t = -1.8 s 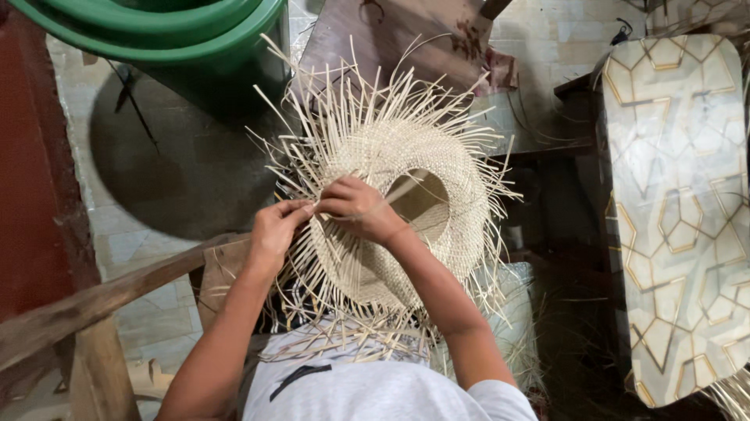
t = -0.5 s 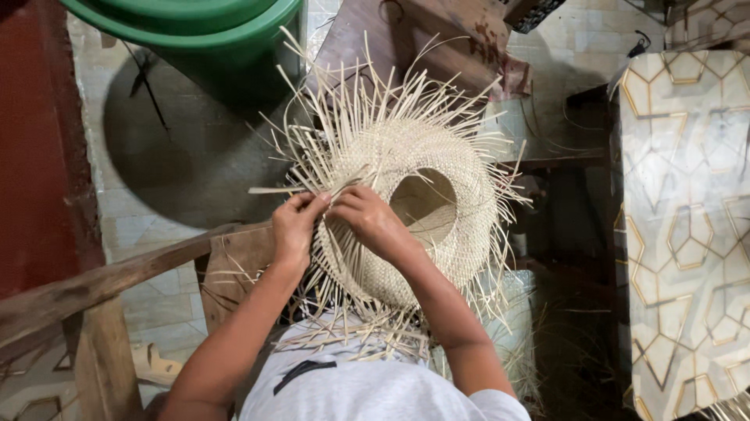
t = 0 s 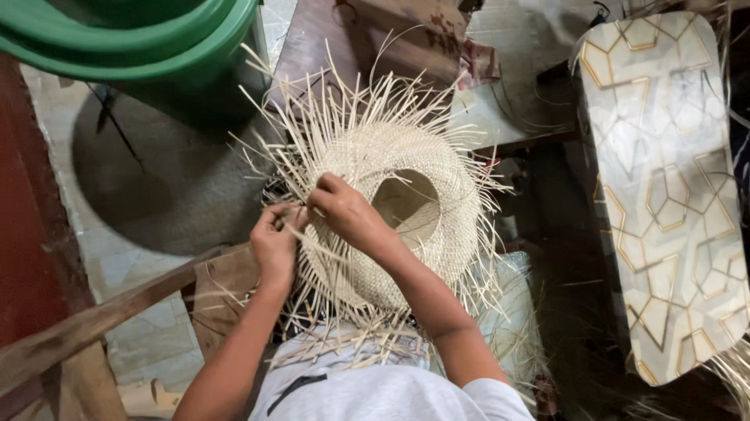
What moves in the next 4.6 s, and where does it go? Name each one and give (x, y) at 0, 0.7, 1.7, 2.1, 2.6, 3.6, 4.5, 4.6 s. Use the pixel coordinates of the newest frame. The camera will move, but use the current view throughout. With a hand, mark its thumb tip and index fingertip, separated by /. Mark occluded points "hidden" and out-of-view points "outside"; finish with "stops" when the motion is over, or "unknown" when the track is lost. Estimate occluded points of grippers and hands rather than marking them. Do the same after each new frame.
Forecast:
partly woven straw hat: (391, 218) (380, 214) (368, 211) (368, 211) (370, 211) (365, 209) stops
right hand: (314, 217)/(312, 210) (311, 226)/(308, 218) (301, 225)/(309, 224) (305, 207)/(314, 203) (322, 209)/(304, 203) (298, 200)/(301, 192) (299, 190)/(302, 187) (294, 200)/(304, 194)

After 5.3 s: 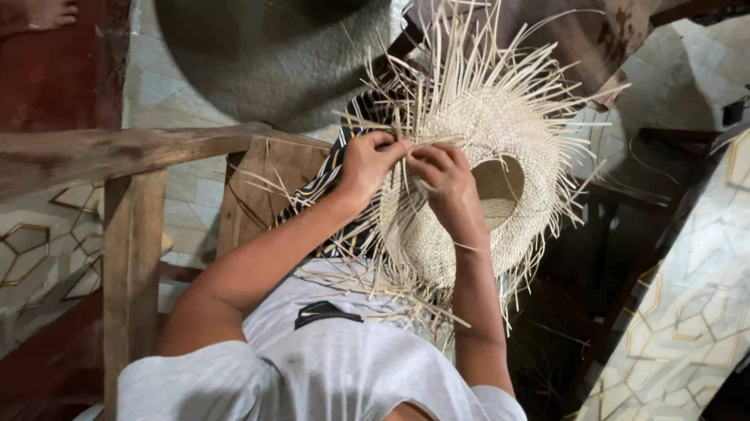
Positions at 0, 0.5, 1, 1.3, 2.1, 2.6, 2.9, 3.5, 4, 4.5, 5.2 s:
right hand: (417, 175)/(405, 164) (414, 157)/(409, 141) (410, 157)/(403, 159) (359, 173)/(352, 173) (398, 160)/(410, 166) (411, 143)/(426, 147) (409, 141)/(425, 145) (435, 128)/(436, 123) (415, 138)/(424, 140) (415, 143)/(410, 134) (422, 156)/(410, 153)

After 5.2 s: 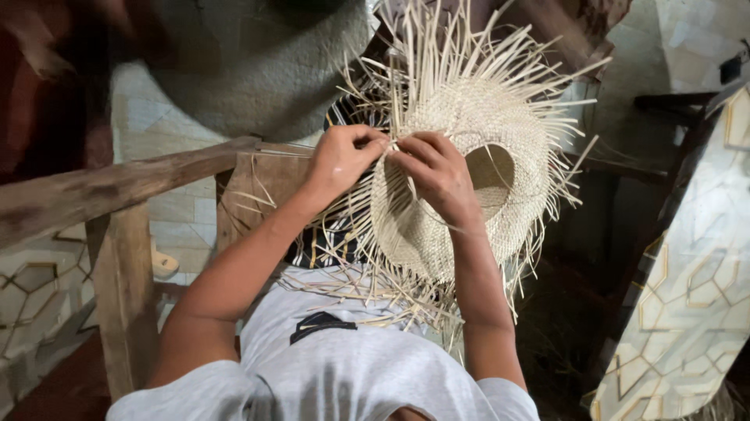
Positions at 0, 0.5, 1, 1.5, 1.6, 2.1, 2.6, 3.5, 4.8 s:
partly woven straw hat: (462, 178) (478, 186) (480, 190) (469, 182) stops
left hand: (384, 144)/(389, 138) (381, 143)/(381, 134) (394, 144)/(394, 141) (398, 146)/(401, 137) (398, 147)/(401, 138) (401, 141)/(400, 143) (402, 143)/(399, 142) (403, 137)/(406, 138) (394, 74)/(398, 123)
right hand: (403, 157)/(390, 156) (402, 138)/(408, 132) (412, 132)/(416, 125) (408, 138)/(413, 136) (403, 142)/(411, 136) (410, 166)/(401, 161) (414, 172)/(407, 170) (404, 172)/(403, 170) (412, 149)/(402, 156)

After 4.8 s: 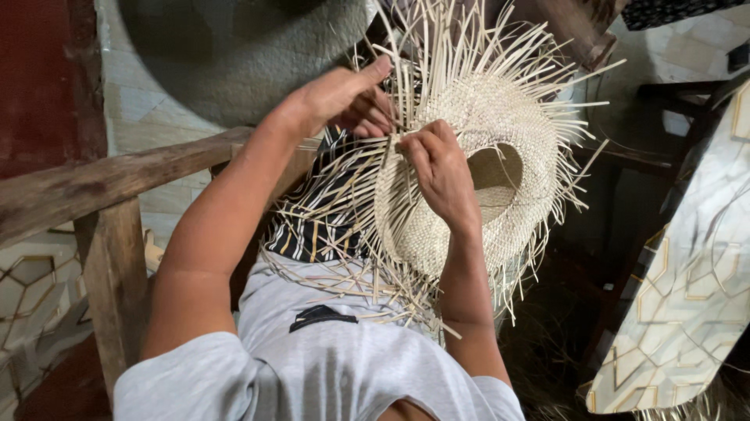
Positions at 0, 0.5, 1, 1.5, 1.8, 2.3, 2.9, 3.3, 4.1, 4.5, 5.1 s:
partly woven straw hat: (468, 175) (478, 185) (476, 189) (469, 192) (471, 194) (470, 191) (459, 181) (451, 175) (455, 171) stops
left hand: (391, 63)/(396, 114) (393, 129)/(378, 130) (386, 130)/(383, 129) (370, 140)/(370, 138) (374, 142)/(375, 140) (368, 138)/(370, 135) (357, 143)/(356, 140) (372, 146)/(375, 141) (376, 146)/(377, 141) (378, 150)/(385, 146) (381, 145)/(386, 142)
right hand: (410, 141)/(401, 148) (395, 142)/(409, 151) (396, 142)/(407, 147) (383, 157)/(390, 154) (385, 158)/(393, 155) (381, 151)/(391, 151) (366, 152)/(374, 148) (375, 151)/(377, 148) (390, 142)/(398, 141) (387, 145)/(388, 138) (396, 164)/(383, 161)

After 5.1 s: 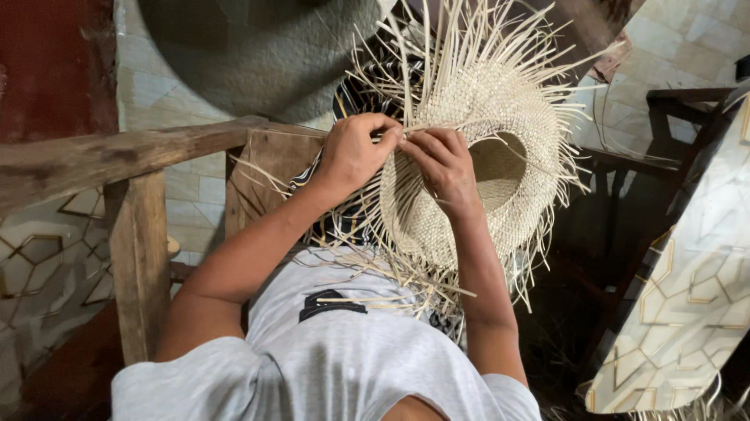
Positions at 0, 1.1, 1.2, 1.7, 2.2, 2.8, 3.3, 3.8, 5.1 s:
left hand: (398, 131)/(403, 128) (399, 128)/(403, 122) (401, 128)/(404, 122) (401, 128)/(404, 124) (403, 123)/(404, 123) (401, 127)/(409, 121) (411, 127)/(406, 119) (409, 128)/(403, 112) (408, 135)/(408, 134)
right hand: (412, 150)/(400, 147) (415, 125)/(413, 119) (411, 140)/(408, 134) (413, 111)/(417, 111) (408, 150)/(407, 142) (405, 113)/(417, 111) (414, 143)/(407, 132) (418, 138)/(415, 130) (421, 133)/(425, 132)

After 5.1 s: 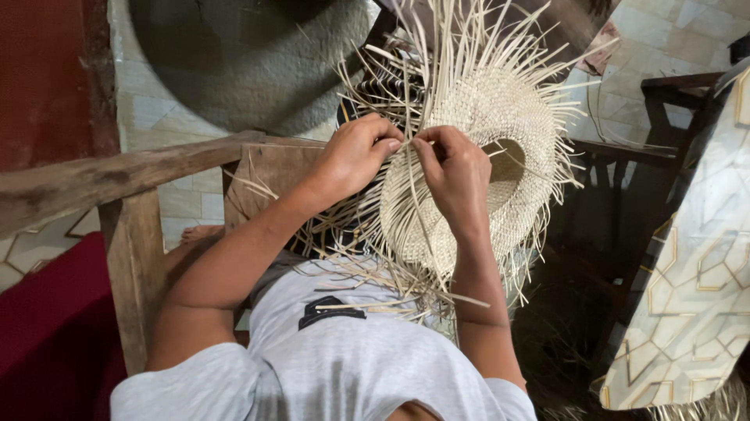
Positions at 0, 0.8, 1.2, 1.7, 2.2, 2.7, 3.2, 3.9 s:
partly woven straw hat: (469, 170) (487, 173) (490, 177) (480, 172) (471, 169) stops
left hand: (401, 143)/(402, 142) (406, 141)/(414, 133) (404, 140)/(408, 135) (407, 135)/(407, 130) (407, 135)/(407, 133) (410, 137)/(410, 134) (411, 131)/(407, 138) (415, 131)/(407, 119)
right hand: (413, 141)/(418, 140) (422, 137)/(425, 131) (419, 154)/(411, 149) (413, 149)/(411, 146) (415, 148)/(412, 126) (413, 136)/(417, 129) (421, 147)/(417, 149) (415, 141)/(421, 138)

